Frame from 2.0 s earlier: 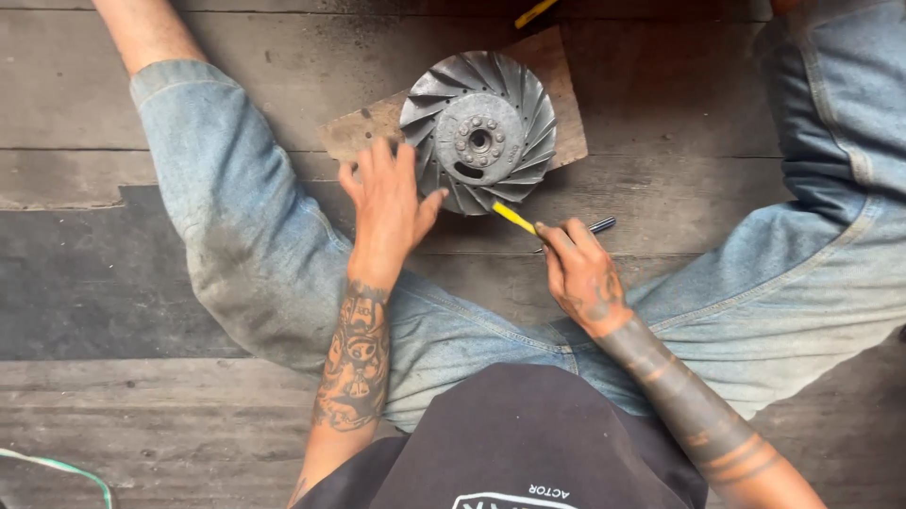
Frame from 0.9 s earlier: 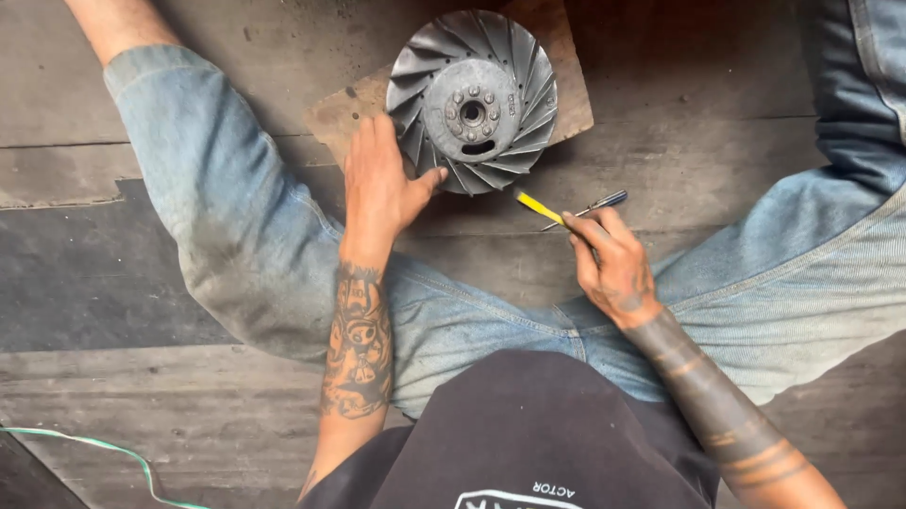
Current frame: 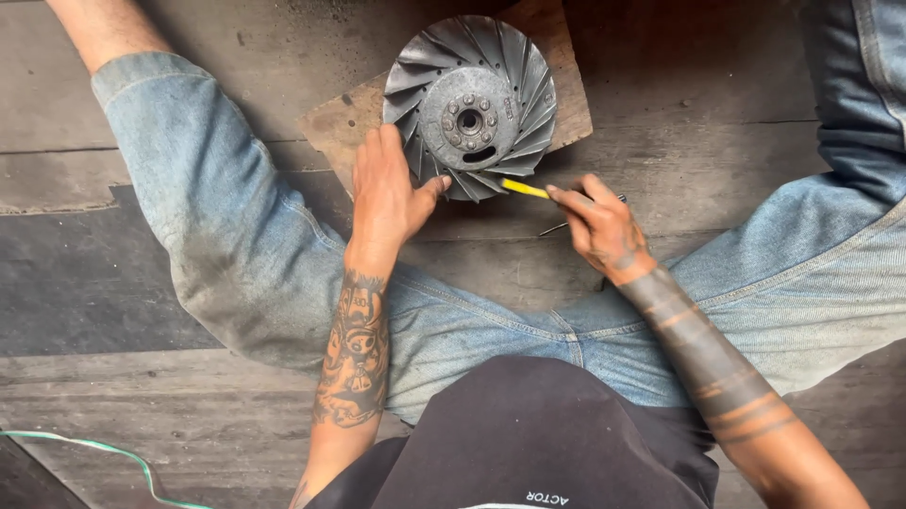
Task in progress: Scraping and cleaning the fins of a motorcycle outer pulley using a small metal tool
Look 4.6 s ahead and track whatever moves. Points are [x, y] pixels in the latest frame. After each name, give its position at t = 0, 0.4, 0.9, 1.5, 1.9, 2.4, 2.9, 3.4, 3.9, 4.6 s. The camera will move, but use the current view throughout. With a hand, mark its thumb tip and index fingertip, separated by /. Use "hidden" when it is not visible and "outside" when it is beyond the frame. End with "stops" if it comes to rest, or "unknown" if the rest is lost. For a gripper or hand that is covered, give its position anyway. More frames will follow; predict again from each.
finned metal pulley: [470, 110] [471, 111] [471, 110] [467, 113] [465, 116] [484, 113] [474, 128] stops
yellow-handled wire brush: [556, 198] [562, 199] [556, 197] [544, 200] [587, 211] [649, 172] stops
small dark-handled screwdriver: [562, 226] [562, 226] [562, 226] [562, 226] [562, 226] [596, 203] [595, 178] [603, 251] [571, 311] [575, 285]
left hand: [449, 187]/[403, 145] [449, 187]/[402, 141] [450, 188]/[403, 142] [448, 188]/[400, 142] [446, 190]/[397, 140] [433, 161]/[380, 121] [475, 184]/[404, 71] [481, 181]/[406, 71] [477, 175]/[407, 68] [475, 173]/[410, 64]
right hand: [560, 203]/[546, 197] [571, 203]/[551, 195] [563, 206]/[544, 197] [554, 205]/[535, 196] [594, 214]/[578, 206] [602, 224]/[595, 212] [590, 235]/[585, 219] [568, 223]/[565, 215] [553, 221]/[549, 207] [562, 215]/[558, 197]

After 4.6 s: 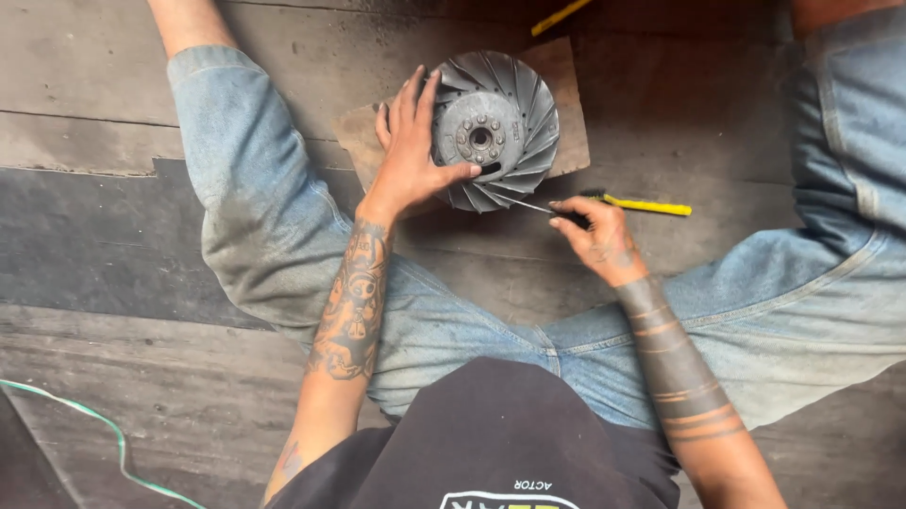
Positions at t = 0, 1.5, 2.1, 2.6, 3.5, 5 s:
small dark-handled screwdriver: [546, 211] [538, 204] [565, 234] [565, 214] [572, 213] [539, 201]
left hand: [481, 178]/[438, 76] [480, 175]/[430, 75] [450, 149]/[428, 81] [450, 160]/[431, 96] [452, 168]/[425, 127] [451, 170]/[419, 133]
right hand: [554, 225]/[552, 209] [546, 222]/[543, 208] [578, 237]/[581, 225] [573, 232]/[572, 218] [586, 229]/[588, 219] [547, 215]/[544, 202]

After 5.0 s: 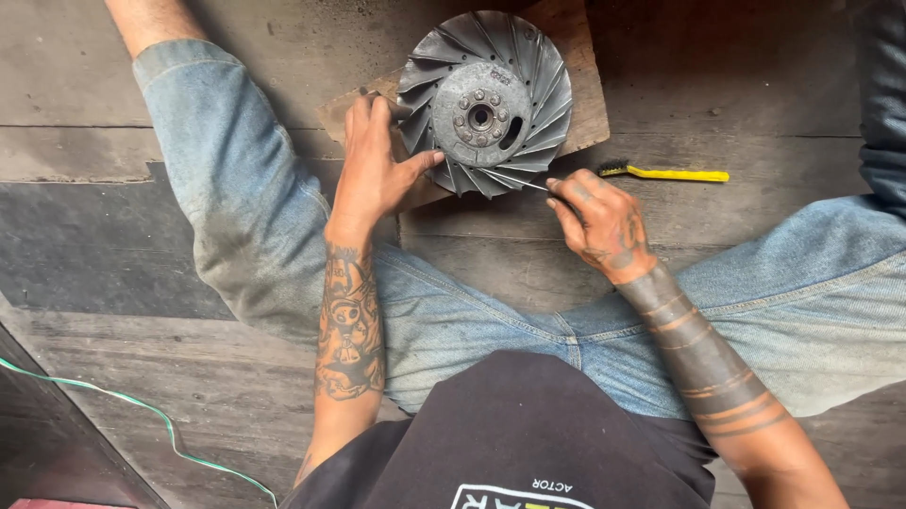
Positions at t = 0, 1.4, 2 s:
small dark-handled screwdriver: [542, 188] [590, 232] [652, 173]
left hand: [442, 156]/[401, 117] [448, 159]/[400, 126] [418, 132]/[398, 129]
right hand: [553, 200]/[550, 186] [606, 238]/[600, 222] [685, 166]/[679, 150]

